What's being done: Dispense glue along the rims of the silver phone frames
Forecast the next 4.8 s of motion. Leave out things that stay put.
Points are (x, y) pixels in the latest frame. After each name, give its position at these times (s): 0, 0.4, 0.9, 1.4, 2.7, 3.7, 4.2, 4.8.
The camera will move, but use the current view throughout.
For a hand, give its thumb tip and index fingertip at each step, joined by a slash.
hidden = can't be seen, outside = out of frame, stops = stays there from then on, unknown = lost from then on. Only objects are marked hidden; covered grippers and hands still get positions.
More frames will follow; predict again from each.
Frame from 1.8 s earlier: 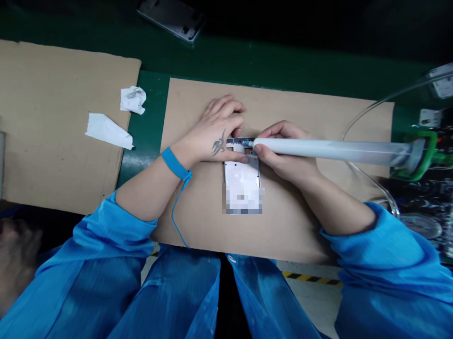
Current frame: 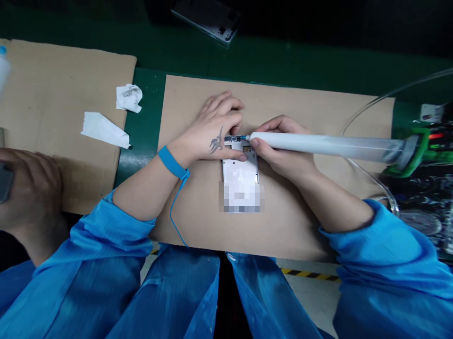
white glue syringe with air tube: (330, 145) (331, 146) (291, 174) (298, 75) (275, 161) (320, 151) (318, 150) (321, 148)
silver phone frame: (240, 173) (239, 173) (246, 165) (356, 18) (432, 35) stops
silver phone frame: (206, 18) (206, 18) (206, 18) (206, 18) (233, 167) (239, 177) stops
left hand: (244, 161)/(233, 138) (246, 163)/(234, 139) (227, 117)/(221, 94) (220, 116)/(218, 97) (229, 123)/(232, 114) (241, 166)/(236, 140) stops
right hand: (246, 142)/(258, 136) (244, 140)/(260, 138) (246, 152)/(248, 129) (288, 49)/(304, 35) (260, 144)/(265, 120) (243, 146)/(252, 139) stops

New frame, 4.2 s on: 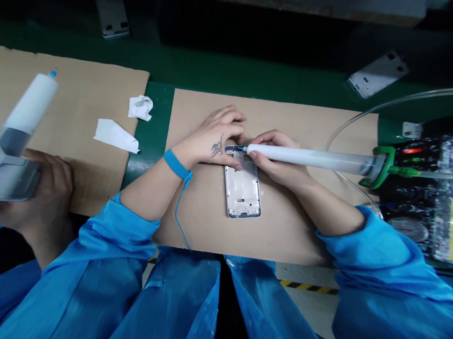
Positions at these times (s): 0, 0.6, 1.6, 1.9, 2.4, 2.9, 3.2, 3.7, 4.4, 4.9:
white glue syringe with air tube: (313, 158) (316, 157) (327, 155) (327, 154) (326, 153) (322, 154) (322, 153) (350, 152) (245, 130) (210, 66)
silver phone frame: (242, 182) (243, 181) (243, 181) (243, 181) (243, 182) (243, 181) (243, 181) (242, 181) (311, 52) (311, 52)
silver phone frame: (113, 16) (113, 16) (113, 16) (113, 16) (113, 16) (113, 16) (113, 16) (113, 16) (113, 16) (196, 18)
left hand: (243, 171)/(238, 148) (246, 173)/(237, 149) (245, 174)/(238, 148) (245, 174)/(238, 147) (245, 173)/(239, 148) (245, 174)/(239, 148) (247, 174)/(239, 149) (245, 158)/(238, 140) (224, 125)/(225, 114) (220, 124)/(221, 113)
right hand: (245, 153)/(252, 146) (246, 153)/(253, 149) (249, 153)/(257, 149) (250, 152)/(258, 149) (248, 150)/(258, 146) (246, 150)/(256, 145) (246, 149)/(256, 145) (281, 141)/(276, 140) (231, 108)/(228, 90) (194, 66)/(205, 28)

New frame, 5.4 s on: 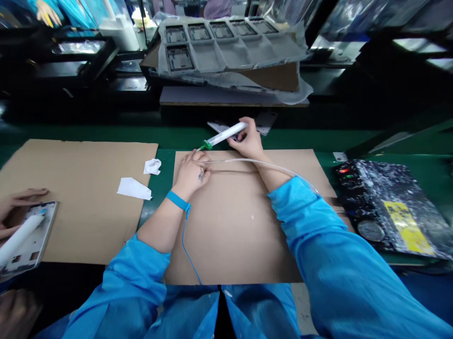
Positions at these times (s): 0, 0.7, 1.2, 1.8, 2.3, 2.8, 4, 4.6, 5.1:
white glue syringe with air tube: (225, 135) (245, 194) (282, 190) (276, 185) (275, 183) (274, 183) (278, 182) (281, 181) (283, 181)
silver phone frame: (224, 129) (236, 194) (223, 205) (234, 207) stops
left hand: (208, 169)/(210, 163) (214, 177)/(219, 185) (233, 196)/(227, 178) (235, 195)/(223, 182) stops
right hand: (229, 141)/(238, 122) (246, 186)/(247, 176) (252, 177)/(252, 169) (229, 186)/(236, 180) (230, 184)/(238, 181) (228, 185)/(237, 181) (231, 186)/(240, 183) (233, 185)/(241, 183) (235, 184)/(242, 183)

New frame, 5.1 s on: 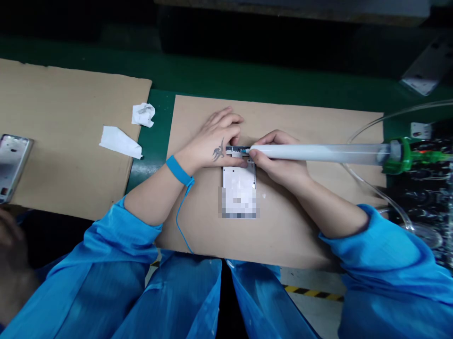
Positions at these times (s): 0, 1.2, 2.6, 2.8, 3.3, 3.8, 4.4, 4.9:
white glue syringe with air tube: (322, 153) (320, 155) (324, 153) (325, 153) (325, 153) (325, 153) (290, 149) (252, 173)
silver phone frame: (239, 182) (239, 181) (240, 182) (240, 181) (240, 182) (239, 182) (259, 122) (369, 51)
left hand: (243, 168)/(231, 148) (244, 169)/(231, 148) (245, 167)/(233, 149) (245, 168)/(233, 148) (243, 167)/(233, 148) (244, 168)/(232, 149) (217, 123)/(214, 102) (223, 129)/(214, 98)
right hand: (247, 151)/(257, 150) (245, 150)/(256, 147) (245, 150)/(258, 148) (246, 150)/(258, 149) (247, 151)/(257, 150) (246, 150)/(258, 150) (266, 125)/(269, 108) (230, 152)/(226, 139)

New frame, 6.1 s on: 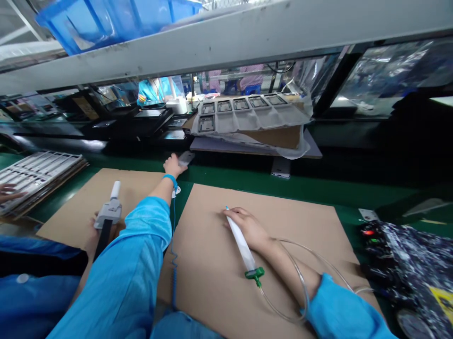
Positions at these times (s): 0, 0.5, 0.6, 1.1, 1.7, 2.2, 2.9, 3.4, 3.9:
white glue syringe with air tube: (241, 244) (272, 218) (265, 224) (280, 218) (277, 229) (276, 228) (279, 227) (280, 226) (283, 225)
silver phone frame: (185, 159) (237, 223) (239, 218) (233, 240) stops
brown cardboard sheet: (260, 256) (268, 248) stops
left hand: (187, 162)/(181, 158) (216, 214)/(228, 202) (220, 207)/(227, 197) (236, 236)/(234, 216) (238, 237)/(235, 219) stops
right hand: (226, 222)/(221, 215) (251, 202)/(253, 190) (246, 206)/(249, 194) (244, 214)/(246, 213) (236, 221)/(244, 219) (235, 221)/(245, 219) (236, 221)/(246, 220) stops

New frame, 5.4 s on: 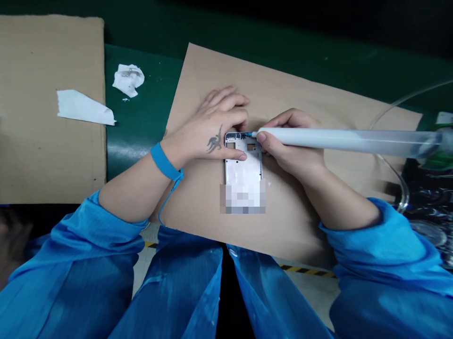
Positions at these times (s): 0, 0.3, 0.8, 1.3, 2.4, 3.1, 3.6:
white glue syringe with air tube: (348, 140) (343, 141) (340, 143) (339, 142) (342, 142) (383, 142) (295, 153)
silver phone frame: (243, 172) (243, 173) (243, 172) (242, 172) (243, 173) (243, 166) (308, 70)
left hand: (244, 162)/(244, 135) (243, 160)/(244, 136) (244, 160)/(243, 135) (245, 162)/(245, 137) (244, 161)/(243, 136) (249, 153)/(245, 117) (213, 97)/(207, 72)
right hand: (251, 132)/(265, 133) (248, 136)/(262, 132) (246, 137)/(260, 132) (246, 137)/(261, 134) (246, 135)/(263, 133) (288, 122)/(282, 123) (263, 118)/(268, 93)

